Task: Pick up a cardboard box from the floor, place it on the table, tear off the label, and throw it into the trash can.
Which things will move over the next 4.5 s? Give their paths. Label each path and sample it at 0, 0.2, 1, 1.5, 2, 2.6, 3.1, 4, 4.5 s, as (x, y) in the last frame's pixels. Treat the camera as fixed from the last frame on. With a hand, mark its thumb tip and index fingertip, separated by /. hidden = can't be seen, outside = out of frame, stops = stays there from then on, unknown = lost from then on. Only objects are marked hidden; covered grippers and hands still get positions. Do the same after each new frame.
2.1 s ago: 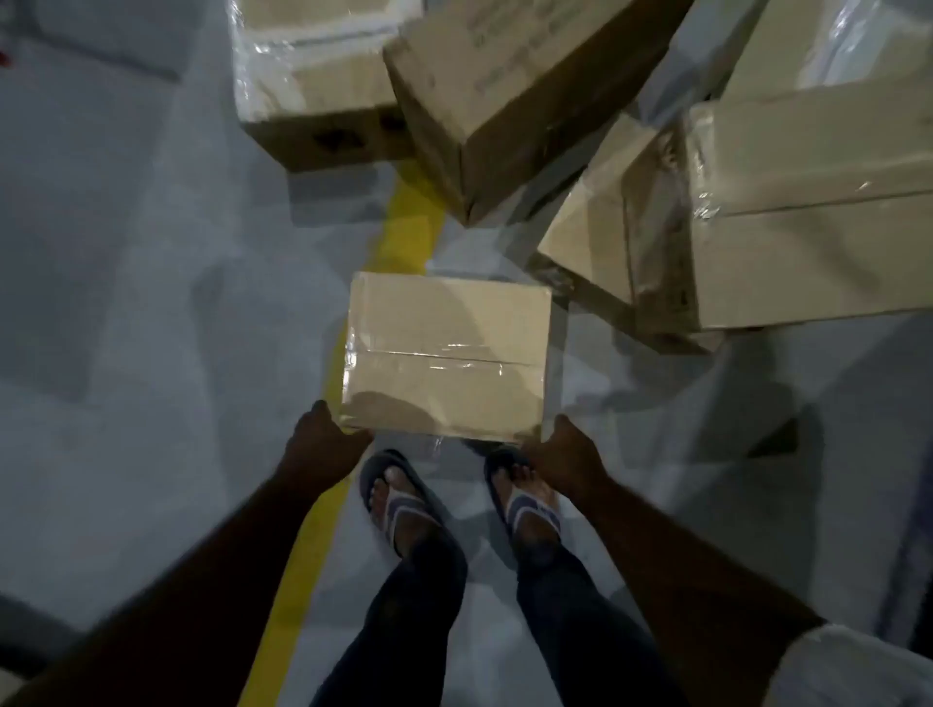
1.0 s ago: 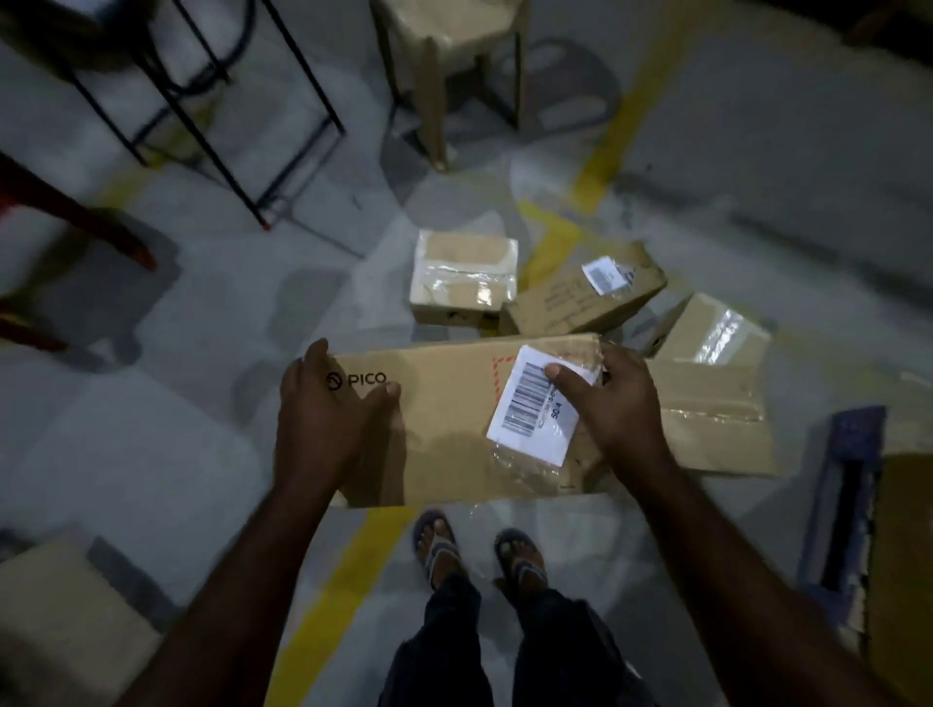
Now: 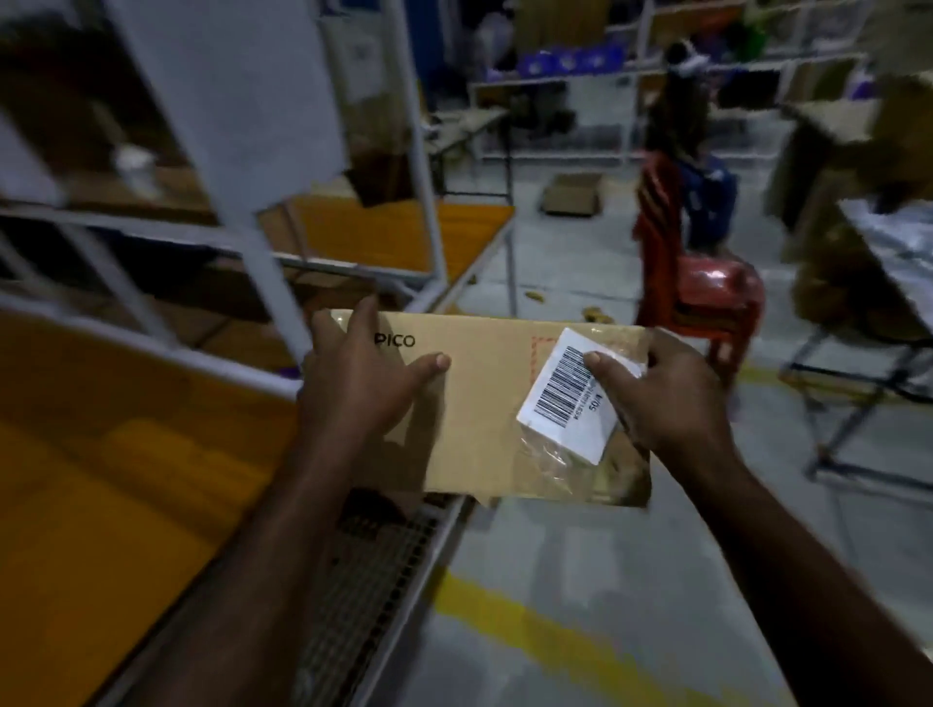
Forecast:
brown PICO cardboard box: (488, 408) (283, 399) outside outside outside stops
white barcode label with clear tape: (576, 395) (379, 371) (13, 358) (37, 352) (22, 347) (21, 348) (16, 348) (11, 349) (8, 349)
left hand: (443, 350)/(376, 297) (217, 346)/(124, 295) outside (15, 315)/outside (8, 315)/outside (16, 304)/(4, 304) (5, 320)/(2, 303) outside (10, 353)/outside
right hand: (591, 352)/(615, 356) (383, 324)/(418, 323) outside/(21, 306) (36, 323)/(46, 300) (23, 312)/(25, 309) (16, 315)/(22, 294) outside/(15, 314) (25, 340)/(24, 329) (18, 341)/(14, 323)

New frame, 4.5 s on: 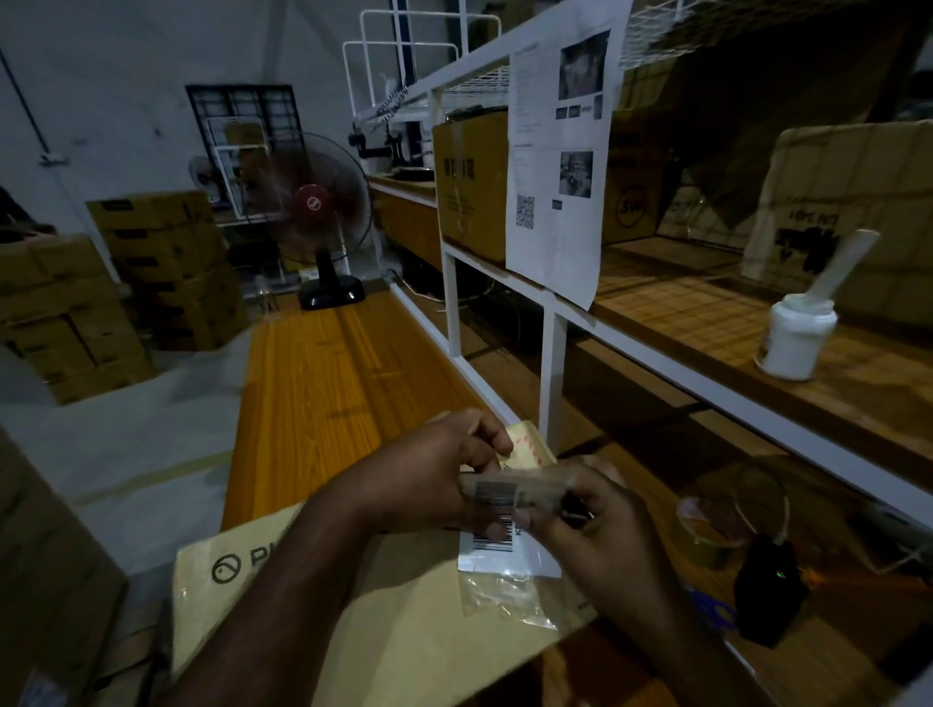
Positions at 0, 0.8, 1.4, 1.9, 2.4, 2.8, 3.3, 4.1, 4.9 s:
brown PICO cardboard box: (386, 590) (386, 590) (386, 590) (386, 590) (386, 590) (386, 590) (386, 590) (386, 590) (367, 544)
white barcode label with clear tape: (507, 525) (496, 452) (453, 376) (441, 370) (445, 368) (436, 362) (428, 357) (436, 361) (246, 454)
left hand: (509, 534)/(502, 504) (495, 446)/(501, 428) (455, 379)/(454, 362) (445, 369)/(443, 359) (442, 370)/(441, 362) (436, 364)/(435, 357) (430, 362)/(426, 358) (434, 365)/(430, 360) (239, 460)/(244, 463)
right hand: (516, 510)/(526, 488) (542, 506)/(547, 472) (471, 457)/(484, 470) (466, 437)/(477, 446) (454, 422)/(468, 420) (462, 566)/(469, 517) (404, 566)/(450, 475) (422, 520)/(471, 452) (399, 461)/(453, 407)

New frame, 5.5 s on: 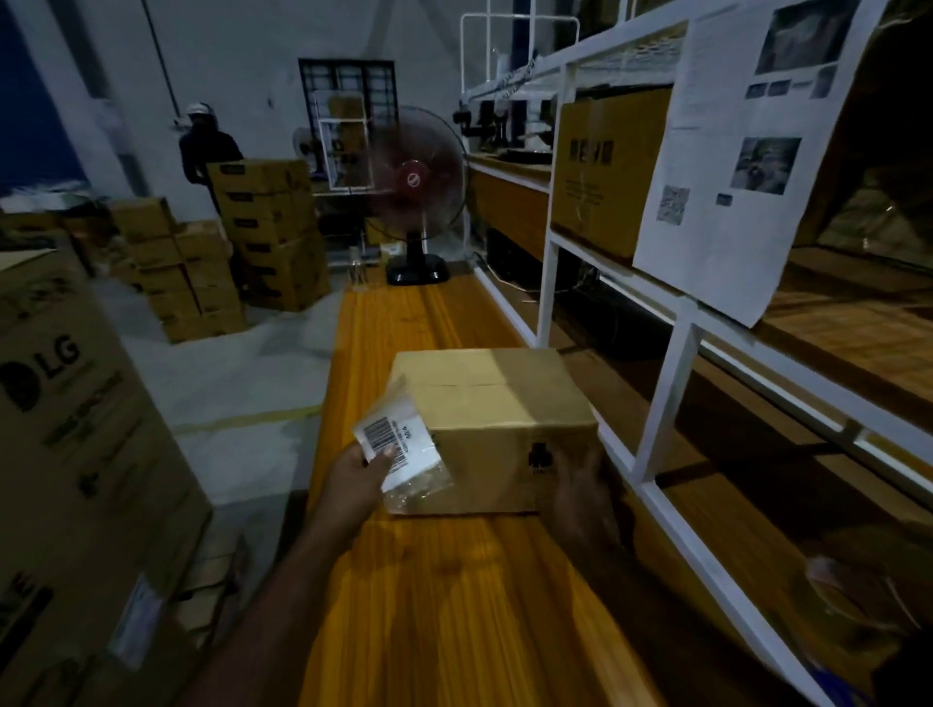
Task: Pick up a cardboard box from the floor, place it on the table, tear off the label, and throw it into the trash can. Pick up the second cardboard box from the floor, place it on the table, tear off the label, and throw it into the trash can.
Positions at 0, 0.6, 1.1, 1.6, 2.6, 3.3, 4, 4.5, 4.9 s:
brown PICO cardboard box: (488, 430) (462, 439) stops
white barcode label with clear tape: (399, 445) (367, 532) outside hidden hidden hidden hidden hidden hidden
left hand: (393, 450)/(399, 446) (364, 545)/(370, 539) outside unknown
right hand: (540, 479)/(548, 439) (406, 541)/(406, 537) outside unknown

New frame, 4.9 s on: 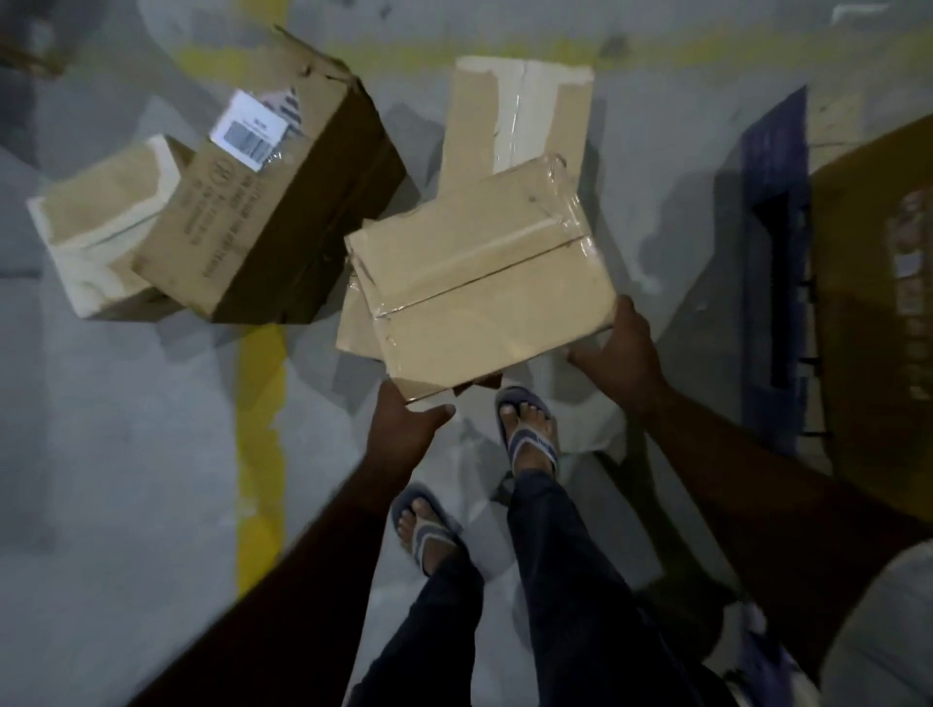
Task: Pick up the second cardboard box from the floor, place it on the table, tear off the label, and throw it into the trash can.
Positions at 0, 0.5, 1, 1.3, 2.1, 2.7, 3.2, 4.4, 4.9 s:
brown PICO cardboard box with pale streak: (481, 280) (437, 328) outside hidden hidden hidden hidden hidden hidden
white barcode label: (449, 386) (407, 386) outside hidden hidden hidden hidden hidden hidden
left hand: (450, 416)/(426, 387) (328, 319)/(216, 309) unknown
right hand: (558, 355)/(606, 316) (499, 203)/(570, 126) unknown

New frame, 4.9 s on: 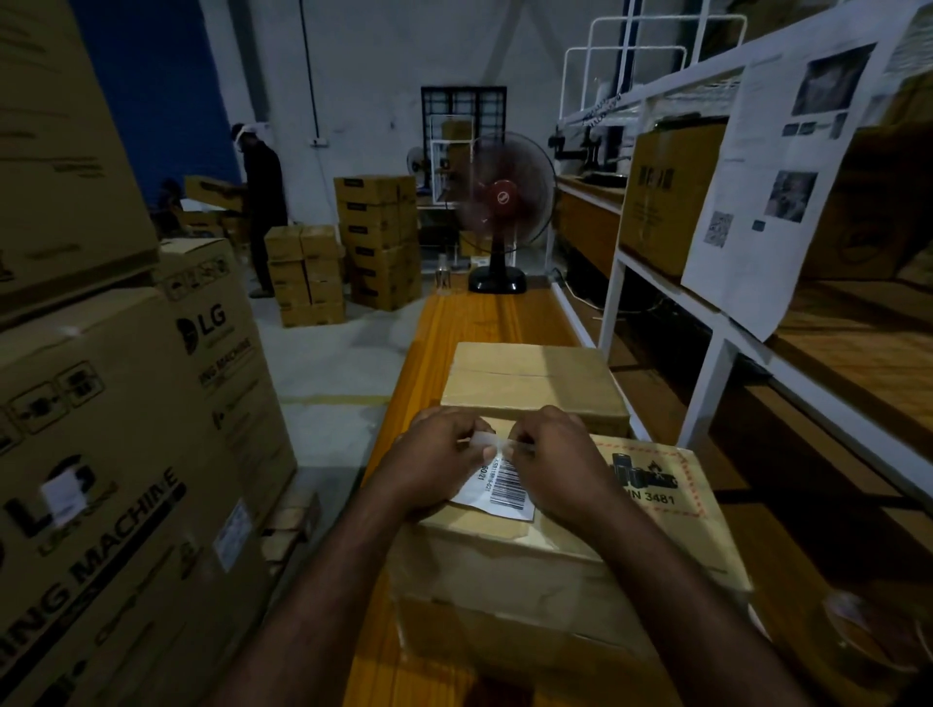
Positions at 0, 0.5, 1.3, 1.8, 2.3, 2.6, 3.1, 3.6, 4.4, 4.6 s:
white barcode label: (496, 481) (497, 480) (501, 479) (495, 475) (497, 476) (494, 479) (493, 480) (462, 372) (484, 381) (483, 378)
left hand: (496, 446)/(495, 444) (503, 461)/(498, 441) (504, 477)/(503, 446) (495, 480)/(498, 456) (492, 498)/(502, 451) (491, 495)/(503, 455) (493, 498)/(507, 464) (474, 387)/(471, 378) (493, 388)/(479, 385) (491, 390)/(478, 386)
right hand: (512, 440)/(507, 447) (514, 439)/(509, 414) (517, 456)/(512, 454) (488, 475)/(507, 460) (509, 479)/(513, 479) (509, 488)/(508, 479) (543, 403)/(525, 444) (526, 419)/(525, 449) (485, 498)/(520, 505) (479, 465)/(503, 464)

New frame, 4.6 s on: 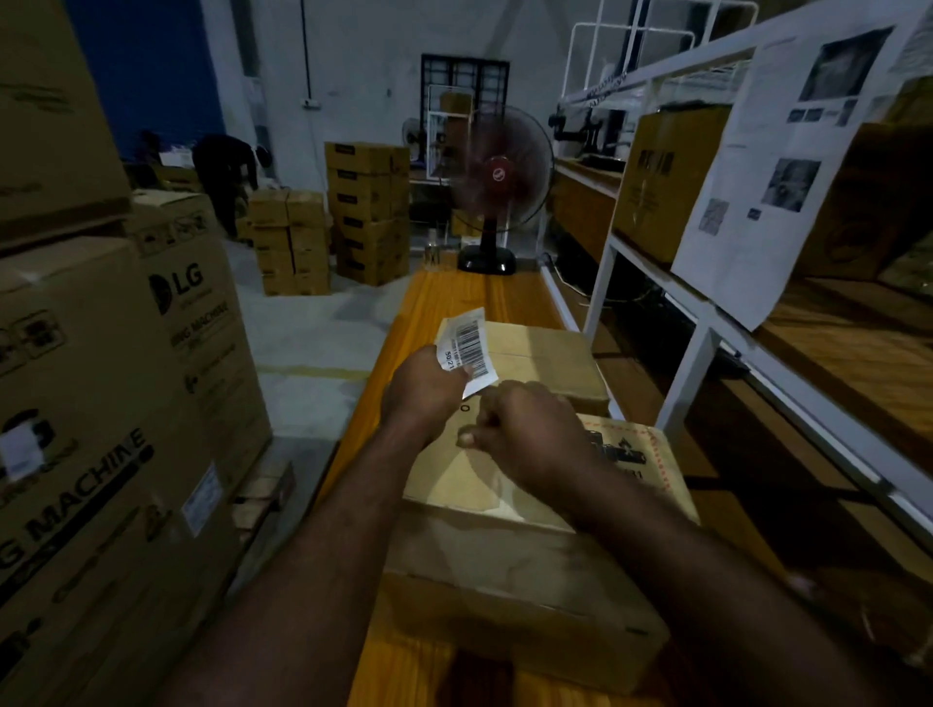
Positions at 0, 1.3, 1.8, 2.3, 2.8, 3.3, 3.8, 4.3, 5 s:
brown PICO cardboard box with pale streak: (532, 525) (532, 525) (532, 525) (543, 441) (560, 282) (544, 303) (541, 312) (541, 312) hidden
white barcode label: (466, 351) (464, 352) (461, 349) (435, 305) (433, 201) (458, 275) (458, 319) (190, 532) hidden
left hand: (474, 364)/(461, 359) (464, 360)/(452, 358) (463, 361)/(453, 354) (449, 317)/(432, 316) (445, 216)/(428, 190) (465, 287)/(461, 284) (454, 325)/(463, 321) (184, 548)/(185, 549) unknown
right hand: (458, 437)/(482, 438) (465, 499)/(453, 478) (488, 489)/(479, 467) (597, 403)/(621, 377) (602, 304)/(645, 254) (588, 316)/(604, 300) (473, 320)/(469, 313) (218, 531)/(212, 529) outside

